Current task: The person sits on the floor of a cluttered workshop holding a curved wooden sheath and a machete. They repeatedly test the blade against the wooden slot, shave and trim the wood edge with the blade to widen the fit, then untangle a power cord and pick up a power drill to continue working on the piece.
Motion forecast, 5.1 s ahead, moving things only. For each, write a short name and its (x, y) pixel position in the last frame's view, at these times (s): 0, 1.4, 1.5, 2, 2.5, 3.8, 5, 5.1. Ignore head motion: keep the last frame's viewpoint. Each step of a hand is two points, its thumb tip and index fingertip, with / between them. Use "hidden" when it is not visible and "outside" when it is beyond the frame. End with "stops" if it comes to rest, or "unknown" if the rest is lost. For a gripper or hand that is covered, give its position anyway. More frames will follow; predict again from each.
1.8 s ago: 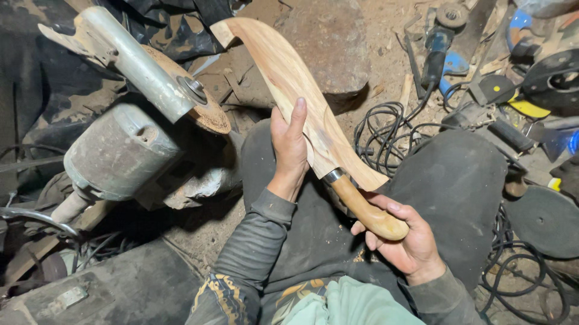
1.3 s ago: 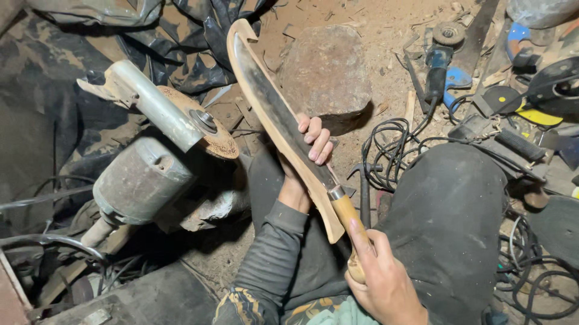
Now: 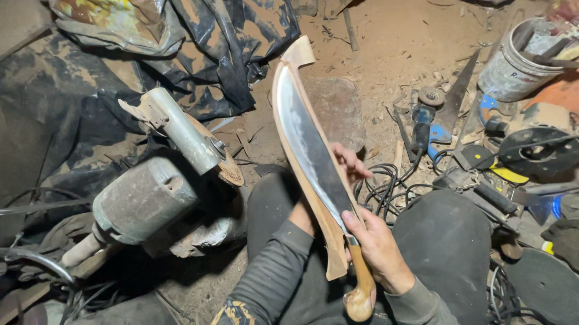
curved wooden sheath: (308, 162) (336, 189) (330, 194) (312, 178) (319, 204) (324, 181) (255, 135) (255, 138)
machete with wooden handle: (330, 190) (419, 248) (409, 256) (365, 264) (371, 293) (396, 257) (358, 303) (356, 304)
left hand: (312, 148)/(333, 148) (273, 158)/(297, 135) (261, 154)/(290, 134) (234, 176)/(263, 164) (226, 255)/(247, 248) (318, 220)/(330, 209) (272, 173)/(301, 169) (272, 177)/(301, 172)
right hand: (347, 214)/(337, 217) (431, 289)/(431, 273) (428, 298)/(426, 274) (378, 293)/(382, 258) (362, 310)/(386, 256) (394, 262)/(387, 243) (327, 250)/(322, 256) (320, 250)/(320, 251)

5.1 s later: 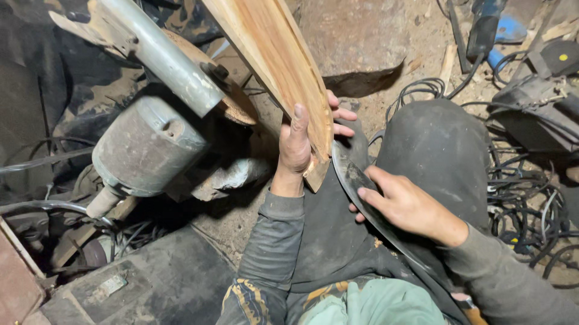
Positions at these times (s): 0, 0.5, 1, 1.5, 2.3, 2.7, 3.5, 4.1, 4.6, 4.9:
curved wooden sheath: (267, 50) (298, 72) (291, 81) (280, 84) (307, 82) (329, 95) (309, 82) (324, 99) (285, 74) (294, 72)
machete with wooden handle: (403, 246) (395, 251) (328, 190) (330, 176) (340, 170) (342, 170) (343, 174) (349, 167) (347, 175) (351, 172)
left hand: (296, 105)/(332, 95) (297, 122)/(332, 109) (284, 116)/(319, 116) (286, 126)/(314, 110) (315, 94)/(314, 68) (343, 80)/(336, 49) (326, 88)/(312, 61) (331, 83)/(322, 57) (309, 98)/(292, 70) (315, 92)/(299, 65)
right hand: (359, 189)/(358, 188) (341, 181)/(353, 187) (326, 204)/(326, 169) (324, 188)/(330, 157) (333, 182)/(340, 152) (336, 181)/(344, 152) (336, 186)/(345, 155) (342, 178)/(352, 149) (341, 188)/(351, 156) (342, 184)/(352, 154)

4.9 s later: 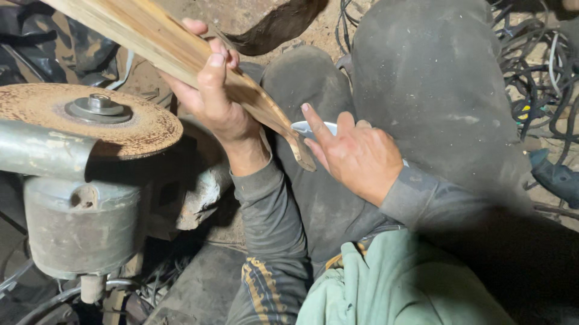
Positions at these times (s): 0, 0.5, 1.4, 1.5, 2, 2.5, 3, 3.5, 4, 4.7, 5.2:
curved wooden sheath: (172, 45) (247, 40) (225, 28) (215, 31) (199, 60) (215, 55) (194, 57) (192, 56) (186, 54) (181, 57) (196, 56)
machete with wooden handle: (314, 129) (310, 132) (401, 184) (408, 188) (420, 200) (408, 199) (319, 138) (316, 138) (314, 135) stops
left hand: (214, 58)/(175, 33) (254, 33)/outside (214, 11)/outside (208, 22)/outside (223, 68)/(195, 28) (251, 72)/(215, 29) (253, 85)/(214, 39) (250, 84)/(218, 39) (246, 85)/(214, 37) (227, 86)/(207, 35) (230, 81)/(208, 28)
right hand: (311, 147)/(305, 108) (309, 150)/(305, 112) (332, 122)/(318, 143) (338, 141)/(322, 142) (329, 143)/(346, 149) (319, 148)/(338, 152) (316, 148)/(336, 150) (314, 147)/(334, 149) (312, 145)/(331, 146) (304, 142)/(325, 143) (305, 140)/(327, 144)

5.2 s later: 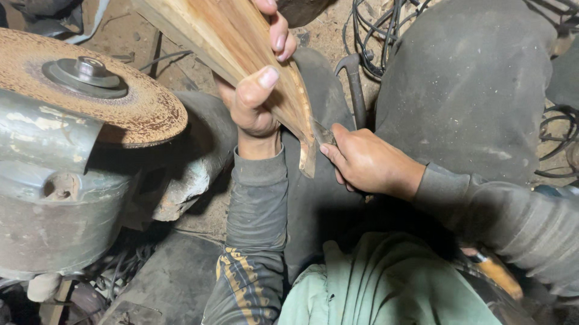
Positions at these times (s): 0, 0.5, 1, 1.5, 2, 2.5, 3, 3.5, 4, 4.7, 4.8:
curved wooden sheath: (231, 38) (245, 40) (239, 43) (227, 53) (233, 37) (256, 60) (239, 63) (247, 48) (165, 196) (326, 205) (322, 194)
machete with wooden handle: (327, 138) (410, 208) (332, 146) (327, 148) (331, 146) (340, 155) (334, 152) (332, 145) (571, 187) (552, 102) (526, 121)
left hand: (269, 76)/(248, 5) (273, 66)/outside (272, 71)/(247, 13) (272, 91)/(256, 23) (260, 69)/(247, 3) (296, 100)/(275, 35) (290, 106)/(262, 36) (287, 84)/(263, 22) (235, 125)/(174, 55) (306, 248)/(328, 236) (312, 254)/(320, 220)
right hand: (321, 147)/(341, 152) (319, 146)/(337, 154) (324, 156)/(344, 162) (322, 160)/(343, 156) (326, 158)/(344, 164) (336, 167)/(355, 168) (331, 164)/(350, 161) (325, 157)/(345, 161) (575, 66)/(530, 91) (564, 116)/(517, 140) (548, 175)/(483, 175)

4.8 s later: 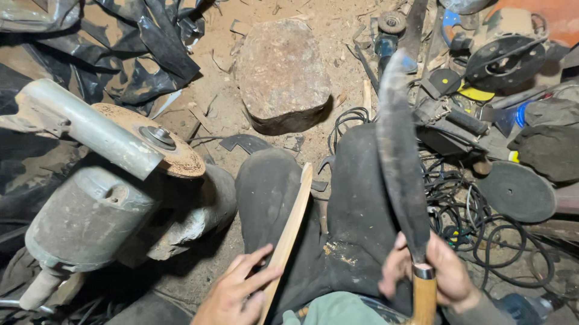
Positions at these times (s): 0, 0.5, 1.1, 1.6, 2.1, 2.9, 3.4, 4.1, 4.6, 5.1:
curved wooden sheath: (286, 244) (255, 161) (299, 89) (277, 80) (252, 81) (188, 47) (194, 19) (256, 68) (260, 70) (263, 71)
machete with wooden handle: (409, 199) (363, 133) (325, 117) (305, 104) (285, 102) (291, 93) (309, 105) (307, 123) (298, 128) (296, 130)
left hand: (271, 297)/(280, 263) (250, 204)/(253, 147) (247, 75)/(322, 50) (231, 72)/(298, 58) (208, 73)/(255, 32) (160, 54)/(209, 13) (151, 13)/outside (165, 11)/(195, 7) (171, 13)/(202, 12) (173, 15)/(204, 17)
right hand: (426, 235)/(391, 234) (379, 232)/(374, 212) (364, 165)/(357, 179) (345, 151)/(337, 159) (327, 140)/(326, 152) (328, 149)/(335, 136) (334, 143)/(337, 152) (327, 146)/(331, 141) (323, 148)/(328, 145) (324, 154)/(328, 144)

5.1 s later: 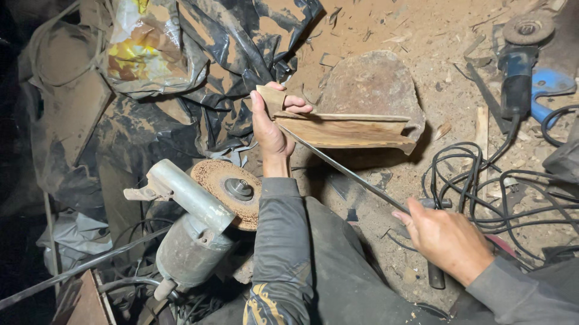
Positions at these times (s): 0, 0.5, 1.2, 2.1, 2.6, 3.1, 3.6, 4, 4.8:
curved wooden sheath: (333, 130) (332, 127) (330, 123) (333, 122) (334, 122) (328, 119) (326, 119) (325, 115) (327, 97)
machete with wooden handle: (371, 187) (368, 191) (369, 193) (368, 190) (366, 190) (365, 194) (368, 190) (370, 171) (412, 132)
left hand: (249, 94)/(277, 87) (245, 98)/(272, 89) (241, 101)/(267, 90) (239, 100)/(270, 91) (242, 100)/(272, 91) (237, 107)/(265, 91) (236, 106)/(263, 91) (246, 99)/(265, 82) (285, 83)/(327, 53)
right hand: (403, 220)/(410, 206) (397, 220)/(409, 217) (397, 224)/(401, 212) (393, 215)/(403, 209) (393, 215)/(403, 211) (394, 218)/(395, 214) (396, 214)/(398, 211) (400, 205)/(411, 204) (453, 161)/(458, 159)

